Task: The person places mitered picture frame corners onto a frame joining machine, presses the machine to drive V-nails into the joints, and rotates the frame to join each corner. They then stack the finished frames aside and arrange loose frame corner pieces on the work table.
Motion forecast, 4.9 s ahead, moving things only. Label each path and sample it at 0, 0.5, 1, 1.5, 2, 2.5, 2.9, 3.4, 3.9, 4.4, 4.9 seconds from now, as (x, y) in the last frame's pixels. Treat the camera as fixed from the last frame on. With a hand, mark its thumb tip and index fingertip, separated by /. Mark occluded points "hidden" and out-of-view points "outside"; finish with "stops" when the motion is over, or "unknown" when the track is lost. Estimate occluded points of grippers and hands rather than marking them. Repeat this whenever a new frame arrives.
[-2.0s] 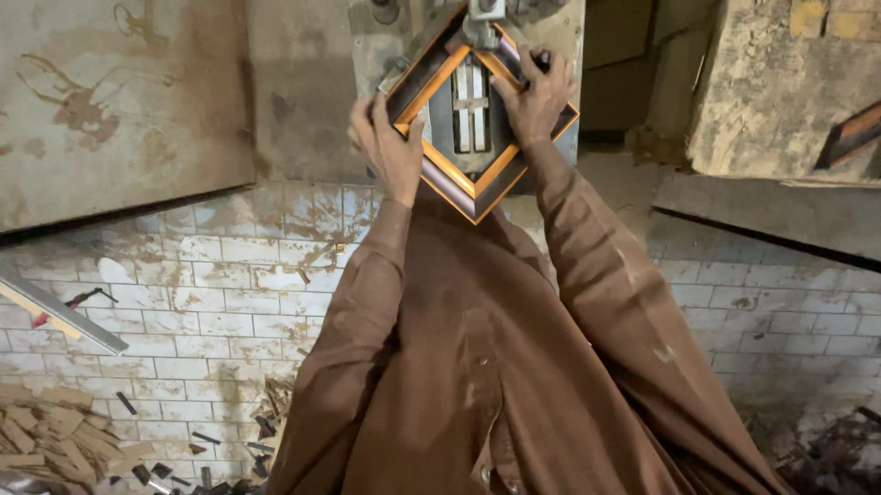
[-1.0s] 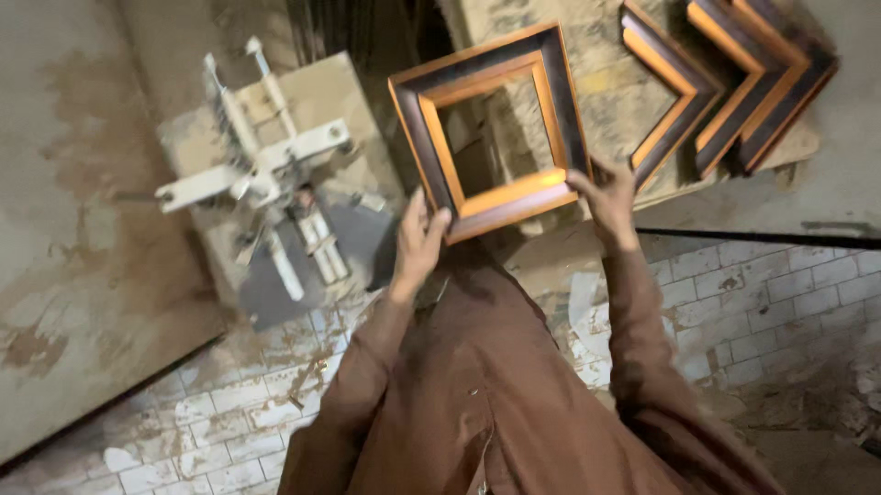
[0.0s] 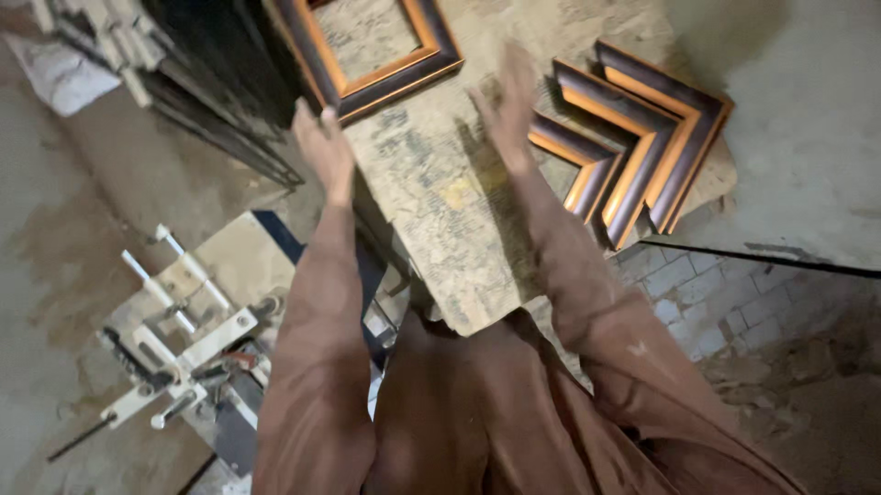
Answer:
L-shaped brown and orange frame half: hidden (652, 119) (617, 173) (542, 203) (440, 235) (283, 403) (260, 411) (271, 365) (272, 368) (271, 368) (287, 376)
L-shaped brown and orange frame half: (661, 127) (694, 109) (663, 141) (600, 183) (654, 246) (430, 345) (388, 355) (358, 344) (340, 358) (340, 365) (358, 369)
left hand: (324, 94)/(288, 76) (412, 228)/(383, 198) (543, 209)/(556, 169) (546, 220)/(575, 192) (434, 268)/(436, 225) (294, 420)/(262, 412) (266, 421)/(211, 434) (263, 379)/(230, 392) (261, 374)/(227, 371) (264, 369)/(222, 361) (283, 376)/(242, 369)
right hand: (471, 80)/(508, 28) (611, 166)/(705, 127) (599, 223)/(689, 160) (582, 231)/(610, 201) (625, 246)/(694, 224) (421, 337)/(444, 300) (395, 337)/(405, 316) (361, 323)/(366, 297) (323, 324)/(309, 307) (300, 328)/(297, 300) (321, 336)/(316, 312)

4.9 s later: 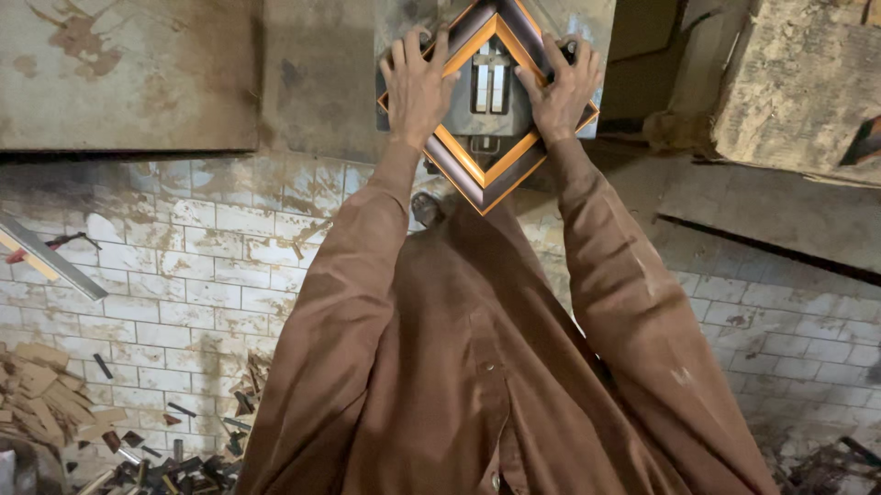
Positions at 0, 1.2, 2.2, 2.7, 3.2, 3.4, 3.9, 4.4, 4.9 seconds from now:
L-shaped brown and orange frame half: (405, 103) (405, 109) (404, 77) (408, 69) (405, 79) (407, 81) (407, 82) (406, 81) (399, 118)
L-shaped brown and orange frame half: (574, 110) (571, 118) (575, 88) (577, 85) (574, 90) (573, 91) (575, 90) (576, 87) (556, 148)
left hand: (460, 73)/(445, 18) (456, 82)/(442, 37) (459, 49)/(443, 2) (438, 60)/(393, 17) (443, 73)/(409, 44) (443, 73)/(409, 43) (443, 74)/(410, 44) (446, 83)/(405, 40) (441, 208)/(419, 180)
right hand: (515, 69)/(546, 30) (514, 84)/(542, 49) (515, 53)/(544, 16) (514, 44)/(546, 7) (510, 51)/(543, 15) (509, 51)/(542, 17) (508, 51)/(542, 18) (513, 47)/(547, 8) (508, 103)/(538, 72)

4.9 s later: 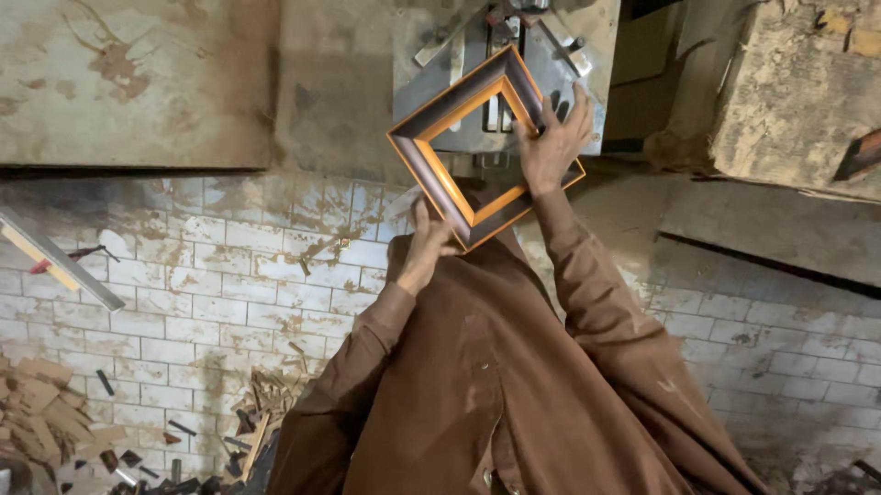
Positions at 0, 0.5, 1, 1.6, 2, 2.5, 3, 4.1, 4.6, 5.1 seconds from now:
L-shaped brown and orange frame half: (412, 138) (436, 99) (576, 153) (580, 102) (577, 98) (582, 104) (579, 129) (576, 138) (578, 137) (579, 130)
L-shaped brown and orange frame half: (562, 166) (489, 244) (426, 153) (421, 95) (422, 95) (419, 97) (419, 121) (415, 132) (416, 130) (418, 124)
left hand: (452, 223)/(430, 197) (395, 228)/(374, 192) (431, 162)/(421, 120) (447, 88)/(427, 53) (460, 79)/(450, 40) (477, 60)/(462, 12) (475, 91)/(458, 46) (469, 104)/(454, 63) (471, 105)/(456, 64) (475, 89)/(456, 56)
right hand: (516, 124)/(544, 96) (447, 130)/(443, 72) (558, 153)/(601, 139) (558, 101)/(605, 86) (544, 90)/(582, 47) (521, 59)/(555, 23) (522, 92)/(551, 57) (522, 108)/(546, 72) (522, 109)/(547, 75) (525, 99)/(550, 67)

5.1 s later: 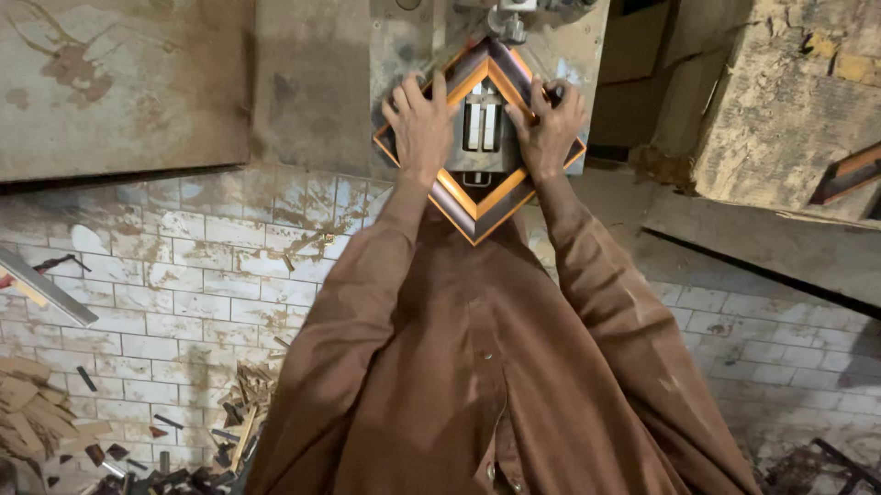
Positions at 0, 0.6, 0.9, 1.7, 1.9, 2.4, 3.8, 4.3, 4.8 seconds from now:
L-shaped brown and orange frame half: (563, 144) (565, 114) (564, 118) (565, 122) (565, 124) (564, 122) outside outside outside
L-shaped brown and orange frame half: (399, 136) (405, 103) (404, 108) (402, 109) (402, 112) (402, 108) outside outside outside
left hand: (458, 101)/(438, 67) (440, 92)/(395, 57) (443, 94)/(406, 79) (441, 105)/(408, 92) (443, 100)/(406, 88) (444, 104)/(402, 84) (700, 53)/outside outside outside
right hand: (509, 111)/(535, 79) (507, 78)/(535, 47) (505, 79)/(534, 50) (505, 88)/(533, 58) (505, 87)/(536, 57) (503, 86)/(537, 54) (820, 82)/outside outside outside

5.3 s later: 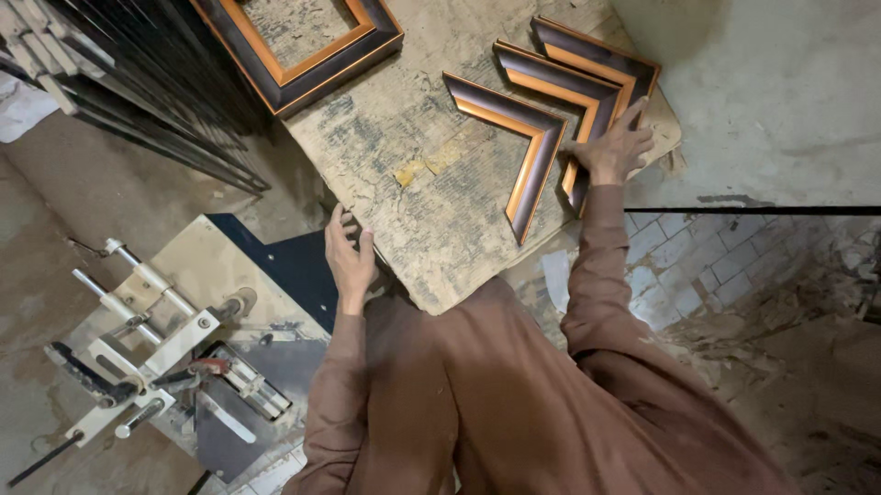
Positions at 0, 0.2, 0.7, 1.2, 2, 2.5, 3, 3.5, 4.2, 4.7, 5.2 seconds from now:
L-shaped brown and orange frame half: (606, 94) (598, 107) (508, 178) (513, 173) (252, 425) (234, 445) (223, 420) (229, 407) (239, 434) stops
L-shaped brown and orange frame half: (635, 85) (628, 83) (542, 147) (704, 188) (442, 331) (370, 352) (320, 331) (316, 345) (331, 364) (336, 349) (337, 353)
left hand: (368, 231)/(341, 206) (382, 231)/(351, 203) (479, 204)/(495, 166) (496, 178)/(532, 151) (278, 419)/(239, 408) (249, 431)/(208, 440) (230, 403)/(198, 415) (237, 382)/(195, 377) (252, 391)/(212, 389) (254, 385)/(216, 383) (257, 385)/(220, 382)
right hand: (567, 146)/(650, 103) (577, 157)/(664, 102) (508, 218)/(578, 163) (610, 235)/(678, 196) (413, 336)/(442, 305) (361, 347)/(373, 320) (311, 325)/(314, 299) (280, 338)/(261, 323) (280, 356)/(266, 336) (293, 346)/(284, 325) (296, 348)/(284, 327)

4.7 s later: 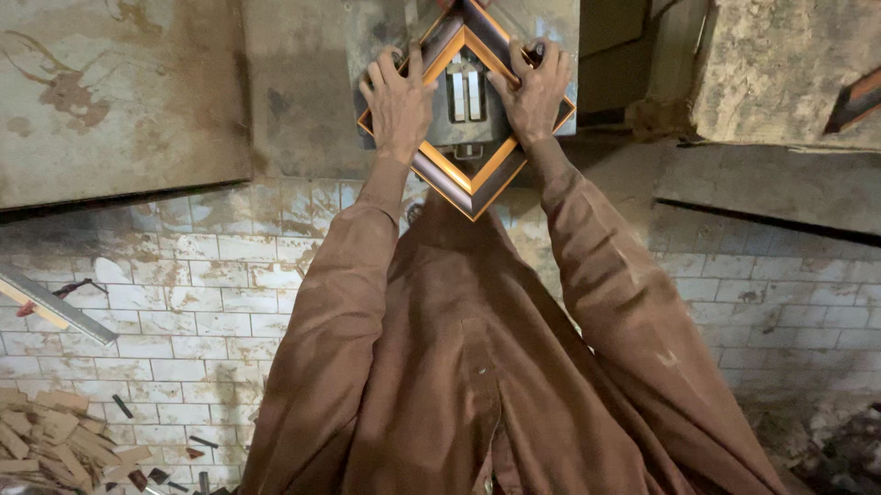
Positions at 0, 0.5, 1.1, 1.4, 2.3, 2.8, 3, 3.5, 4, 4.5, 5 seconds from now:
L-shaped brown and orange frame half: (383, 120) (382, 123) (384, 123) (383, 124) (380, 89) (384, 88) (387, 88) (386, 92) (389, 94) (385, 95) (385, 107)
L-shaped brown and orange frame half: (551, 106) (551, 111) (551, 110) (550, 112) (550, 76) (552, 80) (552, 81) (551, 84) (552, 88) (557, 79) (493, 233)
left hand: (436, 80)/(414, 39) (432, 86)/(412, 45) (433, 91)/(413, 49) (432, 90)/(412, 49) (433, 56)/(407, 6) (415, 72)/(382, 68) (416, 73)/(379, 64) (418, 73)/(381, 69) (419, 75)/(384, 75) (430, 159)/(379, 143) (398, 242)/(391, 213)
right hand: (491, 78)/(513, 43) (492, 83)/(513, 45) (492, 81)/(512, 45) (490, 86)/(509, 49) (485, 45)/(511, 5) (483, 47)/(514, 11) (485, 46)/(513, 12) (485, 53)/(514, 19) (488, 55)/(516, 18) (489, 47)/(521, 11) (432, 146)/(427, 77)

